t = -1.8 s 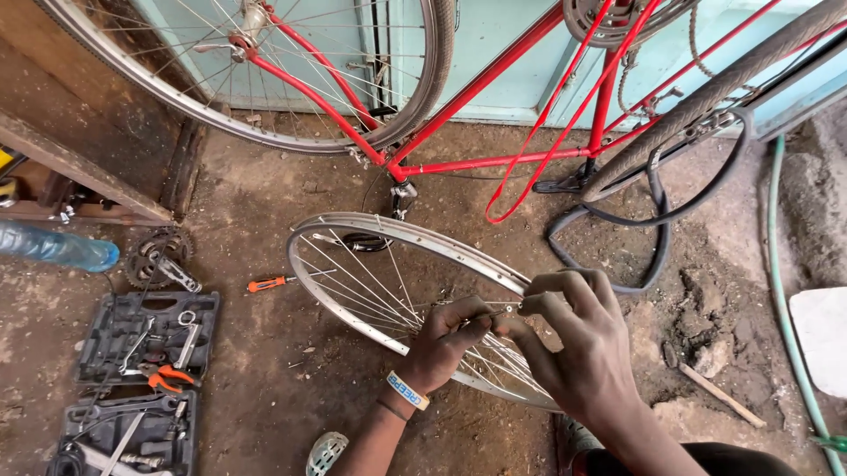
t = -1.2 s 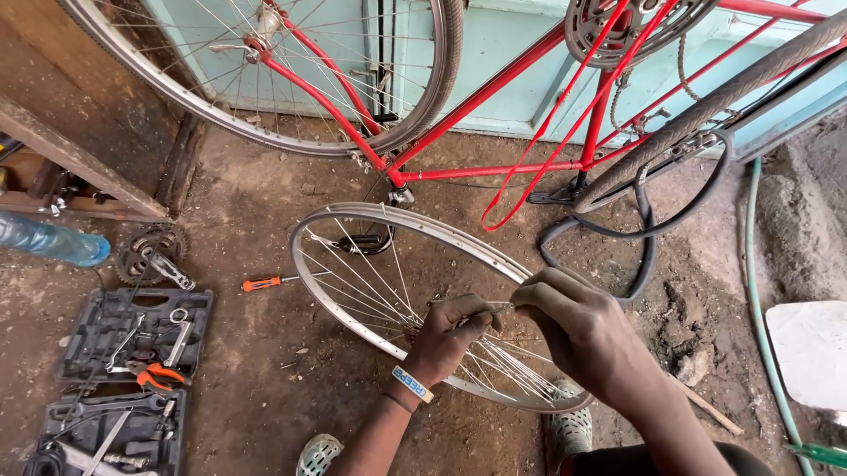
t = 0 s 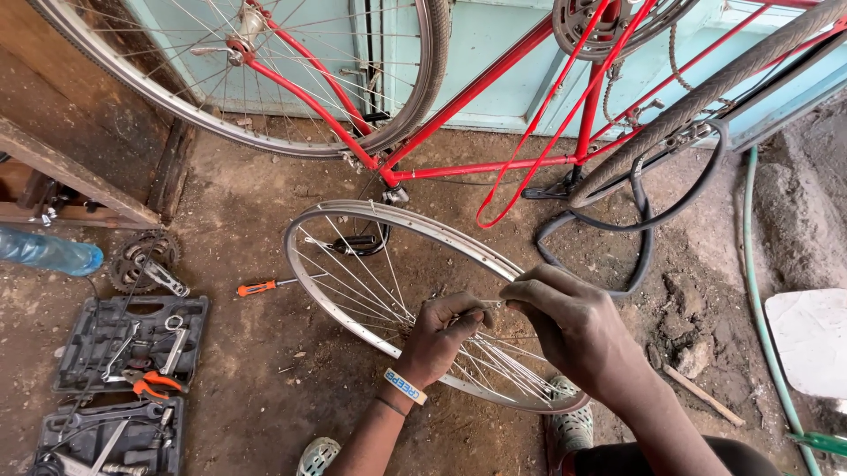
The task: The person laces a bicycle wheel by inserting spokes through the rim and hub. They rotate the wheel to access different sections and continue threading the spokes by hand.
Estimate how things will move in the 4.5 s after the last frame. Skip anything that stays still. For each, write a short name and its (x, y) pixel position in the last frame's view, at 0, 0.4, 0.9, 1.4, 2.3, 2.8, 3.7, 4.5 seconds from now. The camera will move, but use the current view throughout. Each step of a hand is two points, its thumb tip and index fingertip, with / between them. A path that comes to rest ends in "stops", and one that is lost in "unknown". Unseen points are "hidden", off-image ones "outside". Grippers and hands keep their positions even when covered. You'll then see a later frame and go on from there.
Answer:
right hand: (509, 303)/(503, 299) (515, 301)/(500, 297) (520, 300)/(501, 296) (527, 285)/(516, 276) (526, 299)/(515, 284) (500, 311)/(528, 334) (503, 320)/(510, 316) (535, 271)/(540, 282)

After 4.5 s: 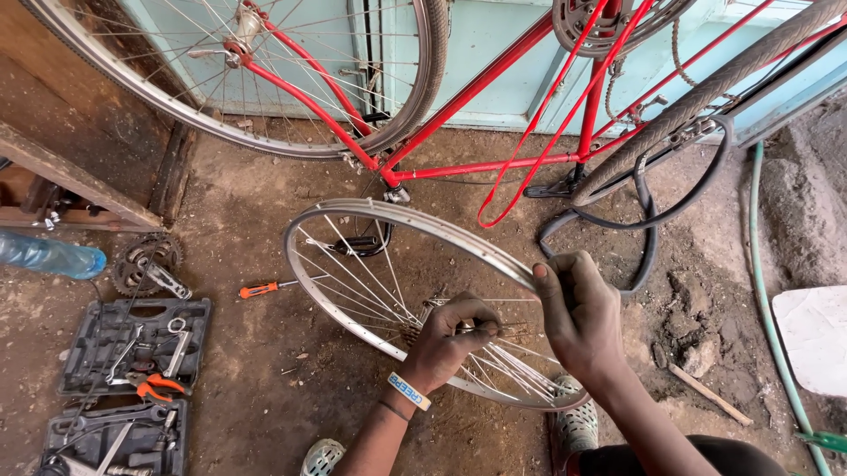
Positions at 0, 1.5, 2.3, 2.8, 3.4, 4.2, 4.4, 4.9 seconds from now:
silver spoked bicycle wheel without tire: (435, 305) (437, 303) (444, 305) (434, 307) (445, 296) (446, 302) (446, 302) (455, 303)
left hand: (495, 330)/(500, 329) (466, 288)/(469, 298) (435, 284)/(454, 289) (428, 287)/(439, 305) (436, 287)/(451, 294) (442, 287)/(446, 303) (441, 292)/(448, 305) (440, 309)/(445, 319)
right hand: (536, 273)/(542, 283) (530, 270)/(533, 272) (515, 289)/(524, 288) (521, 283)/(530, 283) (496, 243)/(506, 249) (506, 242)/(517, 250) (509, 242)/(520, 250) (512, 257)/(522, 263)

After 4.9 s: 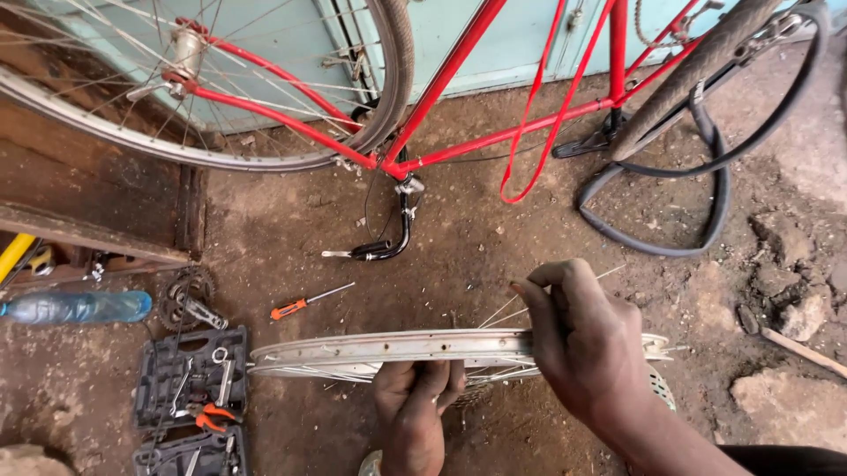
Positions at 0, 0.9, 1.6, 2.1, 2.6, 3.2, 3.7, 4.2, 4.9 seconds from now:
silver spoked bicycle wheel without tire: (457, 354) (453, 352) (440, 341) (448, 339) (458, 333) (456, 337) (455, 341) stops
left hand: (442, 358)/(452, 368) (463, 360)/(470, 360) (423, 323)/(425, 316) (439, 325)/(429, 321) (488, 357)/(503, 368) (515, 328)/(524, 344) (516, 329)/(526, 340) (501, 326)/(512, 326) (502, 351)/(488, 320)
right hand: (521, 287)/(536, 295) (533, 284)/(546, 295) (543, 263)/(552, 276) (542, 253)/(557, 272) (548, 247)/(562, 263) (552, 247)/(566, 263) (551, 249)/(567, 267) (552, 250)/(568, 266) (555, 256)/(568, 274)

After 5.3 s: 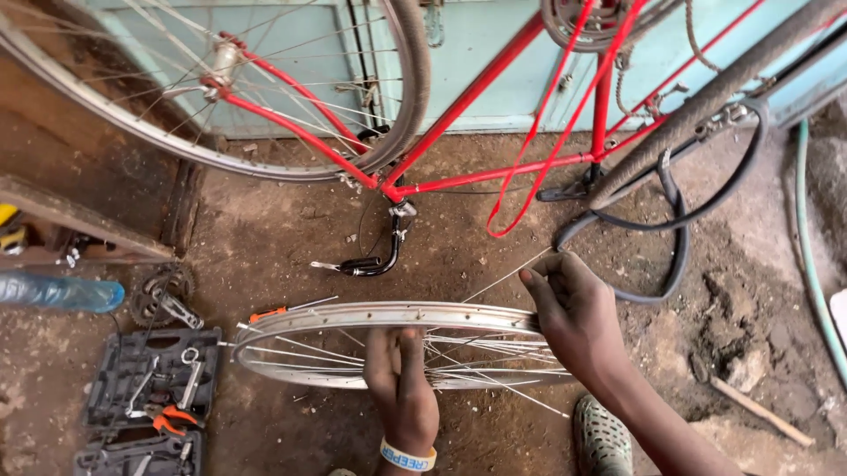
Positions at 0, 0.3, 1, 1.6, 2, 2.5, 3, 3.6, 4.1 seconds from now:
silver spoked bicycle wheel without tire: (410, 346) (393, 358) (374, 391) (369, 385) (371, 385) (371, 390) (368, 394) (371, 392) (375, 393)
left hand: (407, 335)/(415, 320) (420, 329)/(442, 334) (425, 352)/(449, 355) (449, 350)/(460, 376) (455, 350)/(460, 384) (458, 351)/(459, 386) (459, 353)/(456, 388) (462, 355)/(459, 390) (462, 358)/(467, 382)
right hand: (525, 276)/(531, 289) (510, 294)/(517, 292) (423, 369)/(417, 354) (445, 348)/(438, 343) (459, 348)/(451, 347) (433, 360)/(459, 364) (435, 359)/(456, 360) (435, 357)/(470, 358) (434, 362)/(478, 360)

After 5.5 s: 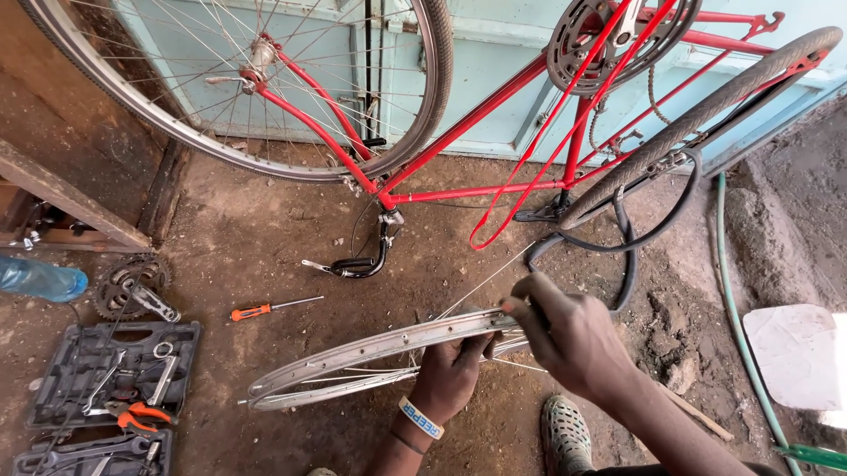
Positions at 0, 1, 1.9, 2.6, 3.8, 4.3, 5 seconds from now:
silver spoked bicycle wheel without tire: (417, 356) (433, 326) (424, 317) (426, 323) stops
left hand: (490, 328)/(499, 342) (513, 329)/(514, 337) (498, 313)/(494, 331) (495, 315)/(498, 328) (499, 317)/(505, 317) stops
right hand: (508, 305)/(515, 311) (516, 308)/(509, 301) (523, 294)/(519, 290) (519, 304)/(506, 294) (522, 306)/(506, 299) (528, 306)/(509, 305) (517, 311)/(526, 307)

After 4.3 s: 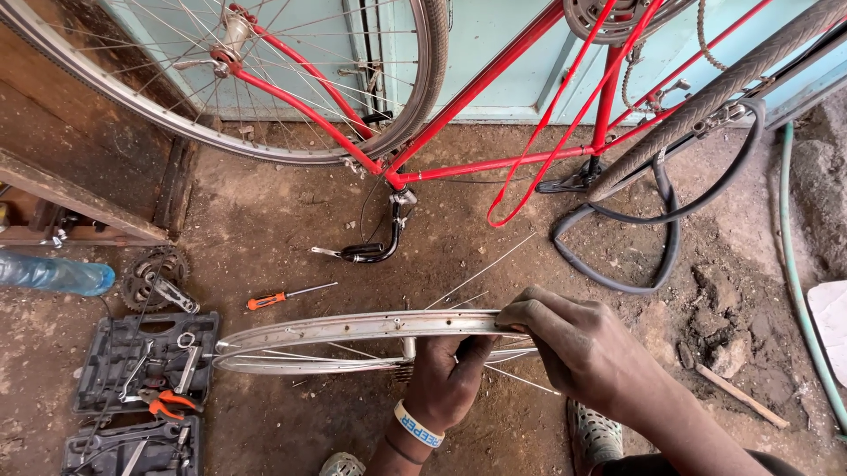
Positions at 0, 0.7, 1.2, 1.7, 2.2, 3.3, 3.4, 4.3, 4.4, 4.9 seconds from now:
silver spoked bicycle wheel without tire: (406, 342) (407, 344) (408, 346) (407, 346) (409, 348) (424, 351) (434, 350) (462, 365) (462, 382) (470, 412)
left hand: (496, 332)/(506, 337) (498, 334)/(509, 332) (502, 336)/(512, 334) (502, 337)/(513, 331) (505, 337)/(509, 340) (501, 341)/(487, 349) (495, 345)/(489, 327) (390, 288)/(361, 329) (384, 294)/(360, 339) (484, 356)/(399, 293)
right hand: (525, 323)/(502, 321) (511, 330)/(524, 321) (505, 320)/(539, 337) (507, 327)/(521, 325) (502, 325)/(532, 331) (537, 322)/(532, 325) (542, 317)/(533, 320) (576, 289)/(568, 302) (548, 331)/(537, 336) (467, 393)/(447, 394)

